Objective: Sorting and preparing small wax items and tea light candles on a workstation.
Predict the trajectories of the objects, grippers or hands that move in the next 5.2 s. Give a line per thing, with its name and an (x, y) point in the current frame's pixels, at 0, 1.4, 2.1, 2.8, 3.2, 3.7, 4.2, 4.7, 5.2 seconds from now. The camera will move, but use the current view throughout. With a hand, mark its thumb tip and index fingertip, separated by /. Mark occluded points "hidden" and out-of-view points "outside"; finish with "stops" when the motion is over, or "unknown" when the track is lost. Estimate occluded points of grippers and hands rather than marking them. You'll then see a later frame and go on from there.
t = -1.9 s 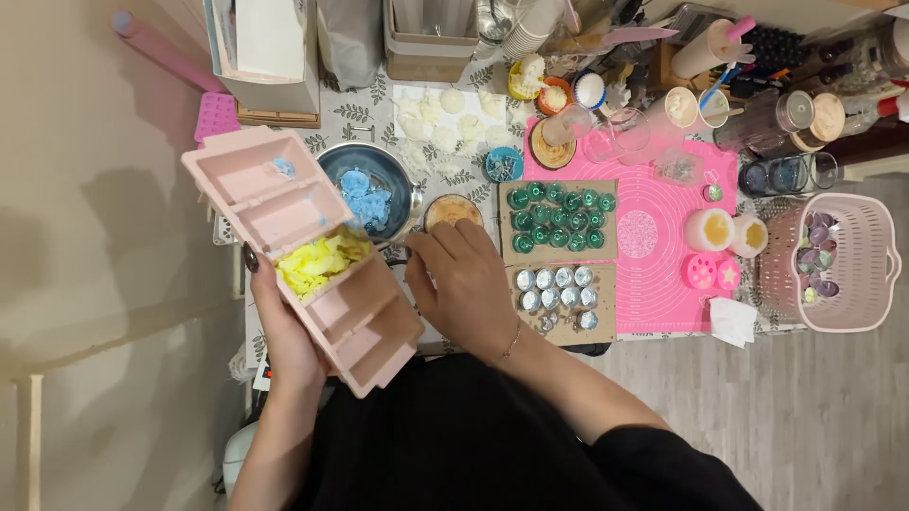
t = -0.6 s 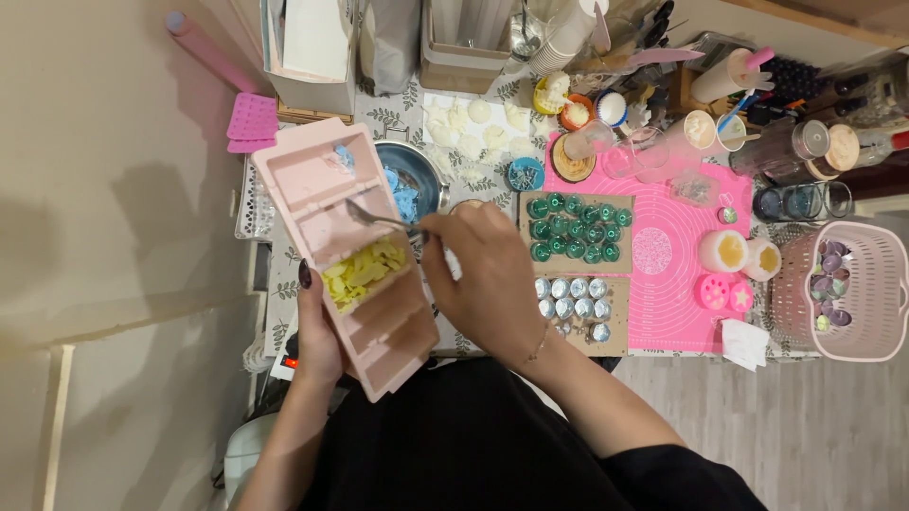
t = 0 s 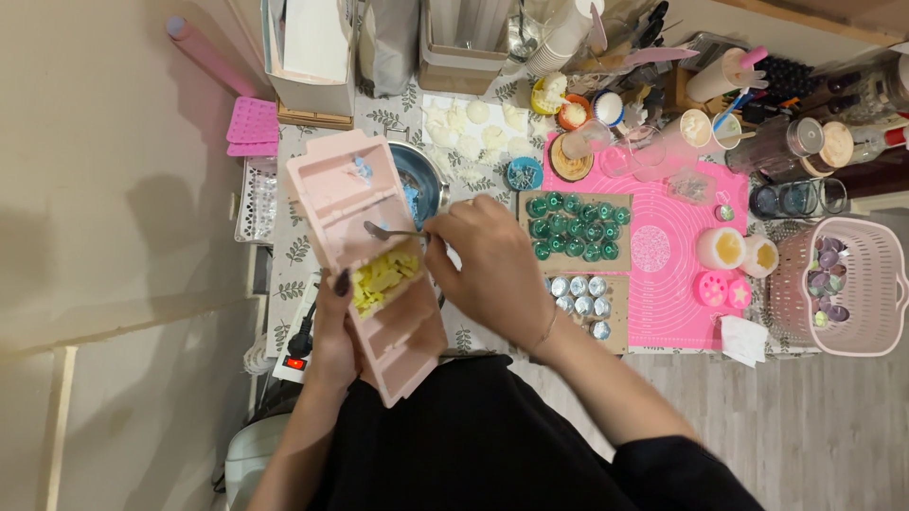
pink compartment tray: (369, 267) (324, 273) (332, 272) (366, 277) (386, 288) (363, 269) (286, 282) (307, 272) (350, 276)
metal spoon: (398, 233) (444, 195) (459, 191) (406, 211) (405, 215) (405, 220) (435, 209) (426, 202) (383, 232)
left hand: (343, 284)/(354, 256) (272, 286)/(318, 255) (266, 280)/(316, 249) (300, 275)/(362, 261) (348, 281)/(370, 262) (322, 265)/(360, 264) (228, 279)/(279, 250) (250, 267)/(299, 236) (313, 283)/(331, 253)
right hand: (431, 243)/(432, 233) (467, 217)/(463, 204) (485, 200)/(469, 191) (419, 205)/(407, 206) (386, 250)/(375, 228) (410, 234)/(400, 223) (474, 222)/(458, 203) (484, 222)/(458, 211) (407, 251)/(393, 238)

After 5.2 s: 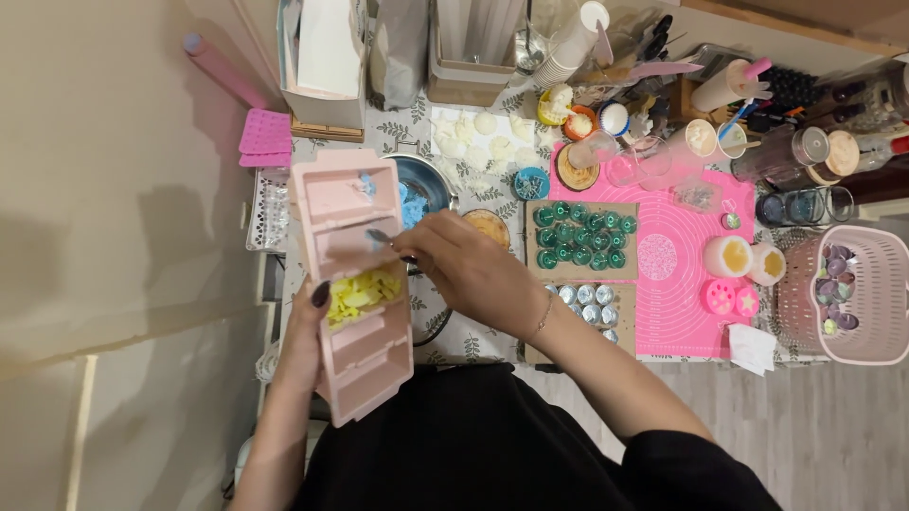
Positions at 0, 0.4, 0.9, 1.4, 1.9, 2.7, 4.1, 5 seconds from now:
pink compartment tray: (357, 284) (367, 295) (356, 292) (341, 294) (349, 299) (317, 300) (309, 292) (286, 292)
metal spoon: (389, 241) (394, 240) (397, 184) (381, 197) (380, 210) (418, 195) (417, 184) (428, 232)
left hand: (321, 290)/(339, 261) (338, 307)/(348, 282) (303, 280)/(349, 267) (297, 282)/(336, 272) (314, 281)/(344, 266) (275, 294)/(307, 280) (276, 285)/(299, 272) (211, 282)/(275, 244)
right hand: (412, 260)/(399, 247) (416, 222)/(406, 231) (459, 186)/(437, 181) (405, 194)/(393, 198) (389, 194)/(384, 202) (460, 200)/(441, 194) (452, 194)/(434, 191) (459, 258)/(444, 238)

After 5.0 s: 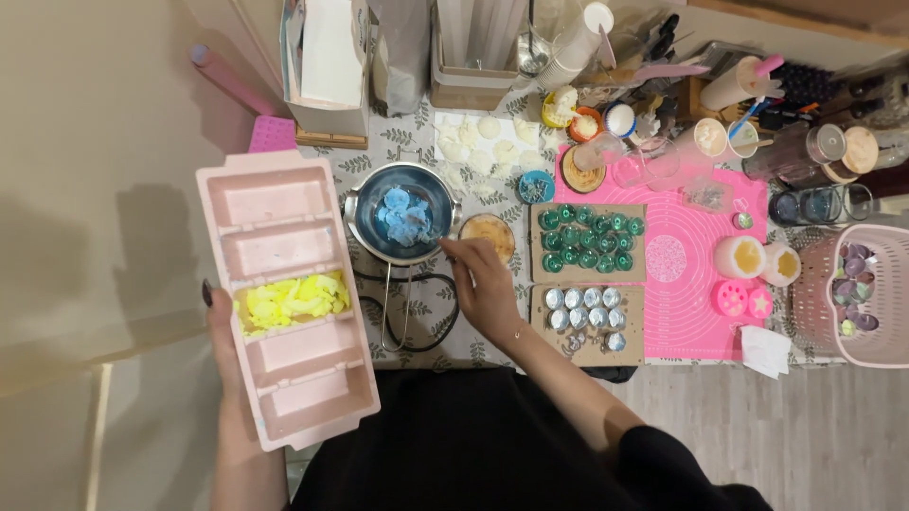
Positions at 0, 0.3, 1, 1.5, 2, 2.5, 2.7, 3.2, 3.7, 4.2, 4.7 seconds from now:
pink compartment tray: (288, 299) (281, 300) (283, 306) (280, 307) (313, 256) (588, 326) (627, 337) (690, 372) (670, 367) (658, 341) (646, 339)
metal spoon: (426, 237) (442, 210) (431, 198) (411, 224) stops
white tissue: (764, 351) (764, 351) (764, 351) (764, 351) (764, 351) (764, 351) (774, 369) (891, 313) (838, 281) (854, 296) (789, 306)
left hand: (213, 292)/(278, 252) (200, 295)/(276, 247) (203, 299)/(278, 255) (206, 305)/(266, 257) (306, 285)/(345, 271) (559, 293)/(578, 284) (585, 306)/(620, 294) (652, 333)/(693, 331) (638, 321)/(676, 330) (628, 308)/(656, 317) (618, 302)/(648, 310)
right hand: (459, 261)/(444, 242) (488, 225)/(469, 211) (441, 191)/(438, 191) (475, 196)/(490, 168) (675, 326)/(689, 330) (726, 364)/(728, 361) (753, 365)/(747, 358) (785, 343)/(806, 337) (729, 307)/(723, 326) (732, 324)/(726, 324) (695, 327)/(680, 314)

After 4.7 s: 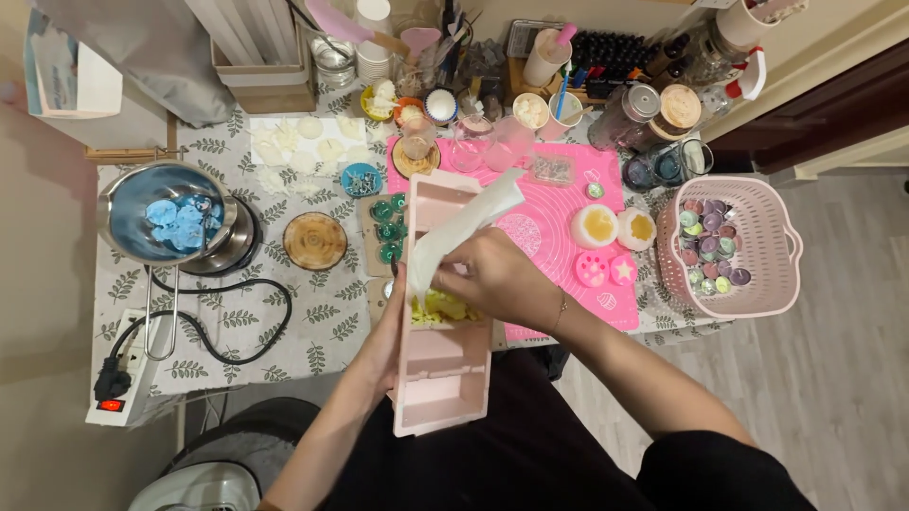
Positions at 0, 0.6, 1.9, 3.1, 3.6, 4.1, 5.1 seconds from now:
pink compartment tray: (445, 305) (445, 298) (443, 321) (435, 324) (442, 328) (455, 328) (452, 321)
white tissue: (457, 230) (446, 219) (426, 285) (432, 285) (451, 290) (464, 295) (528, 263)
left hand: (397, 269)/(455, 278) (389, 259)/(453, 271) (394, 279)/(462, 290) (382, 289)/(446, 284) (390, 294)/(452, 290) (407, 294)/(470, 295) (405, 282)/(468, 283)
right hand: (434, 275)/(426, 266) (447, 273)/(438, 252) (477, 304)/(448, 289) (470, 293)/(453, 286) (480, 303)/(469, 294) (494, 303)/(477, 293) (567, 248)/(532, 236)

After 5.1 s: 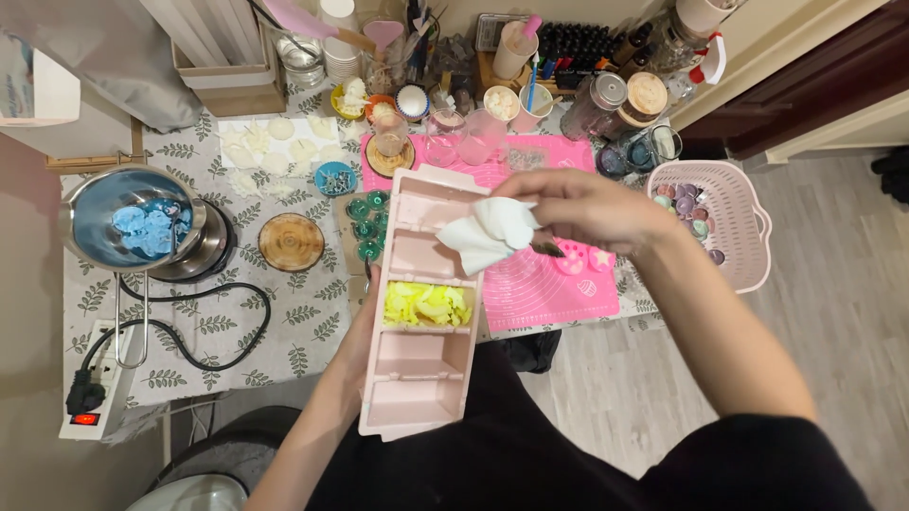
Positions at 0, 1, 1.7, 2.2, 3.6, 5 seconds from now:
pink compartment tray: (425, 302) (436, 308) (438, 302) (434, 301) (425, 297) (457, 312)
white tissue: (487, 233) (455, 212) (450, 200) (432, 208) (422, 182) (504, 226)
left hand: (375, 265)/(440, 265) (394, 278)/(455, 283) (399, 269)/(458, 283) (394, 266)/(449, 272) (382, 258)/(440, 262) (420, 279)/(478, 288)
right hand: (531, 221)/(496, 212) (478, 236)/(465, 227) (439, 236)/(422, 205) (433, 218)/(428, 193) (449, 220)/(416, 187) (540, 251)/(515, 241)

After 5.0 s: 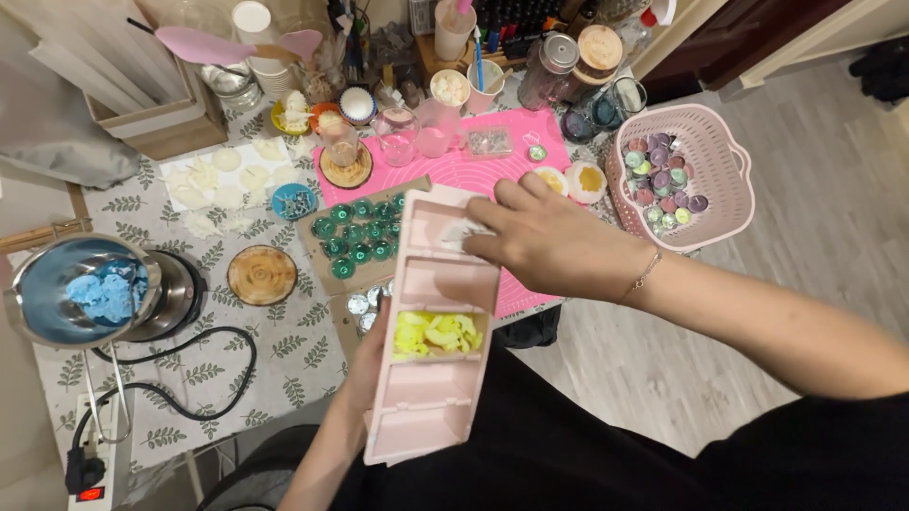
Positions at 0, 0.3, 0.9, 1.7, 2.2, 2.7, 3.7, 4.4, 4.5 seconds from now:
pink compartment tray: (433, 326) (432, 321) (439, 326) (442, 328) (453, 319) (433, 309) (425, 309) (443, 315) (444, 314)
white tissue: (462, 236) (469, 212) (450, 271) (456, 281) (475, 276) (505, 241) (432, 256) (469, 271) (474, 263)
left hand: (389, 299)/(453, 297) (375, 300)/(440, 289) (382, 300)/(445, 290) (388, 301)/(450, 290) (403, 295)/(460, 291) (387, 284)/(440, 270) (375, 286)/(425, 276) (396, 287)/(450, 283) (396, 289)/(450, 285)
right hand: (502, 256)/(476, 249) (491, 243)/(464, 213) (481, 314)/(461, 294) (504, 299)/(516, 298) (503, 291)/(496, 291) (534, 237)/(507, 248) (459, 278)/(450, 258) (495, 296)/(492, 290) (495, 293)/(491, 288)

